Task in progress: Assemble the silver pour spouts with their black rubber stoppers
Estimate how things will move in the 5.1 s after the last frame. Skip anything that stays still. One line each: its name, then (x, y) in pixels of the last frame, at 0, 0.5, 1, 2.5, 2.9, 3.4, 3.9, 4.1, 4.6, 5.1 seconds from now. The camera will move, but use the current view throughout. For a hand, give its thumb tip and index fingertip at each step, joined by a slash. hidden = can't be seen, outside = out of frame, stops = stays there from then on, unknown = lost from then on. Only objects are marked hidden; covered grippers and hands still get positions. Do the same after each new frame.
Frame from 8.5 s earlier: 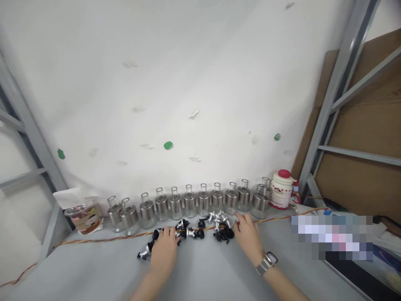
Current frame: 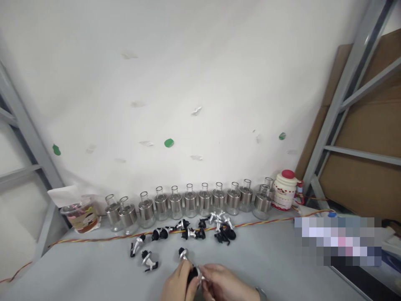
silver pour spout: (200, 277) (198, 274) (199, 269) (242, 222) stops
black rubber stopper: (193, 274) (193, 273) (193, 268) (196, 235) (190, 234) stops
silver pour spout: (192, 233) (192, 233) (192, 233) hidden (182, 234) (180, 241) (195, 259) (193, 266) (194, 271) hidden
left hand: (196, 275)/(197, 275) (189, 263)/(195, 266) (189, 253)/(193, 259) (193, 240)/(191, 233) (188, 236)/(189, 230) (172, 232)/(180, 232) (192, 269)/(192, 249) (192, 274)/(192, 256) (189, 272)/(195, 268) (193, 273)/(190, 275)
right hand: (200, 264)/(201, 279) (201, 267)/(203, 282) (210, 271)/(204, 278) (241, 220)/(239, 215) (235, 224)/(231, 218) (217, 244)/(210, 238) (203, 260)/(200, 277) (199, 267)/(197, 278) (201, 296)/(191, 261) (198, 297)/(194, 273)

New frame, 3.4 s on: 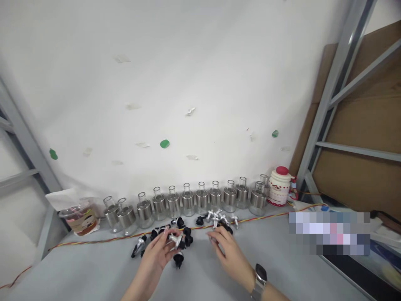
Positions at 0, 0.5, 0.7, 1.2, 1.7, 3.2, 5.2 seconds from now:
silver pour spout: (176, 239) (191, 256) (189, 262) (191, 267) hidden (198, 280) hidden
left hand: (169, 231)/(177, 230) (189, 265)/(189, 246) (189, 271)/(190, 254) (187, 269)/(192, 264) (190, 270)/(188, 272) unknown
right hand: (213, 241)/(206, 236) (199, 256)/(197, 273) (195, 263)/(194, 274) (198, 291)/(188, 259) (195, 292)/(192, 270) (200, 292)/(193, 275) unknown

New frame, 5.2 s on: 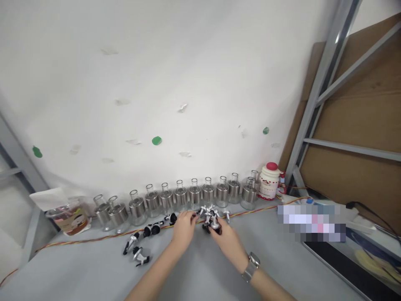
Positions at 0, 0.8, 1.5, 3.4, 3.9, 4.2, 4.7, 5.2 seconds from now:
silver pour spout: hidden (191, 265) (191, 264) (196, 279) (205, 250) (214, 234) (206, 245) (201, 245)
black rubber stopper: hidden (200, 266) (203, 264) hidden hidden hidden (209, 250) (204, 253)
small black spout lever: hidden (182, 264) (180, 268) (185, 287) (191, 264) (194, 252) hidden hidden
left hand: (196, 216)/(198, 217) (187, 268)/(188, 261) (188, 270)/(187, 276) unknown

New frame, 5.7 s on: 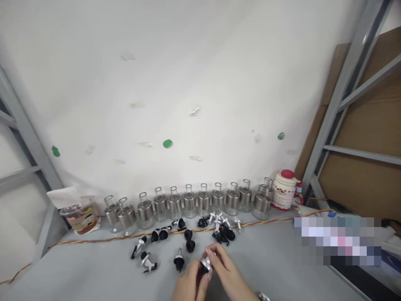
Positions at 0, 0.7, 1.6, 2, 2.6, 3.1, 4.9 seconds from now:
silver pour spout: (207, 262) (202, 277) (202, 270) (204, 280) (209, 249) (225, 229) hidden
black rubber stopper: (204, 268) (198, 274) (198, 269) (201, 277) (205, 248) (206, 224) (212, 244)
silver pour spout: (179, 254) (179, 254) (179, 254) (179, 254) hidden hidden (202, 276)
left hand: (207, 272)/(207, 269) (198, 262)/(202, 273) (200, 253)/(196, 272) (201, 261)/(200, 280) (201, 232)/(205, 250) (205, 223)/(204, 229) unknown
right hand: (209, 251)/(206, 256) (206, 288)/(204, 289) (206, 278)/(201, 284) (205, 297)/outside (215, 256)/(210, 261) (226, 232)/(224, 240) (204, 261)/(207, 280)

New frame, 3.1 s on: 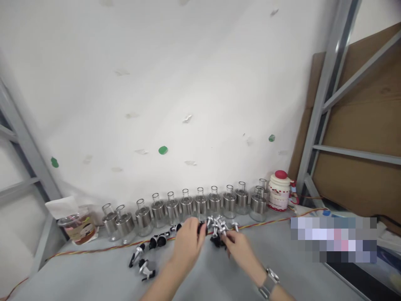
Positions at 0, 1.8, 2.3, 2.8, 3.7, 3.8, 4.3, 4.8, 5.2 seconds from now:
black rubber stopper: (202, 228) (210, 249) stops
silver pour spout: hidden (200, 282) (197, 286) (195, 288) (186, 296) (184, 290) (192, 292) (192, 281) (195, 281)
black rubber stopper: hidden hidden hidden hidden hidden (182, 298) (184, 289) (186, 281) (187, 280)
right hand: (223, 235)/(222, 244) (201, 267)/(205, 286) (197, 288)/(197, 290) (197, 282)/(203, 298) (222, 238)/(216, 227) (219, 241)/(214, 230) (196, 286)/(199, 294) (196, 281)/(197, 295) (196, 286)/(197, 296)

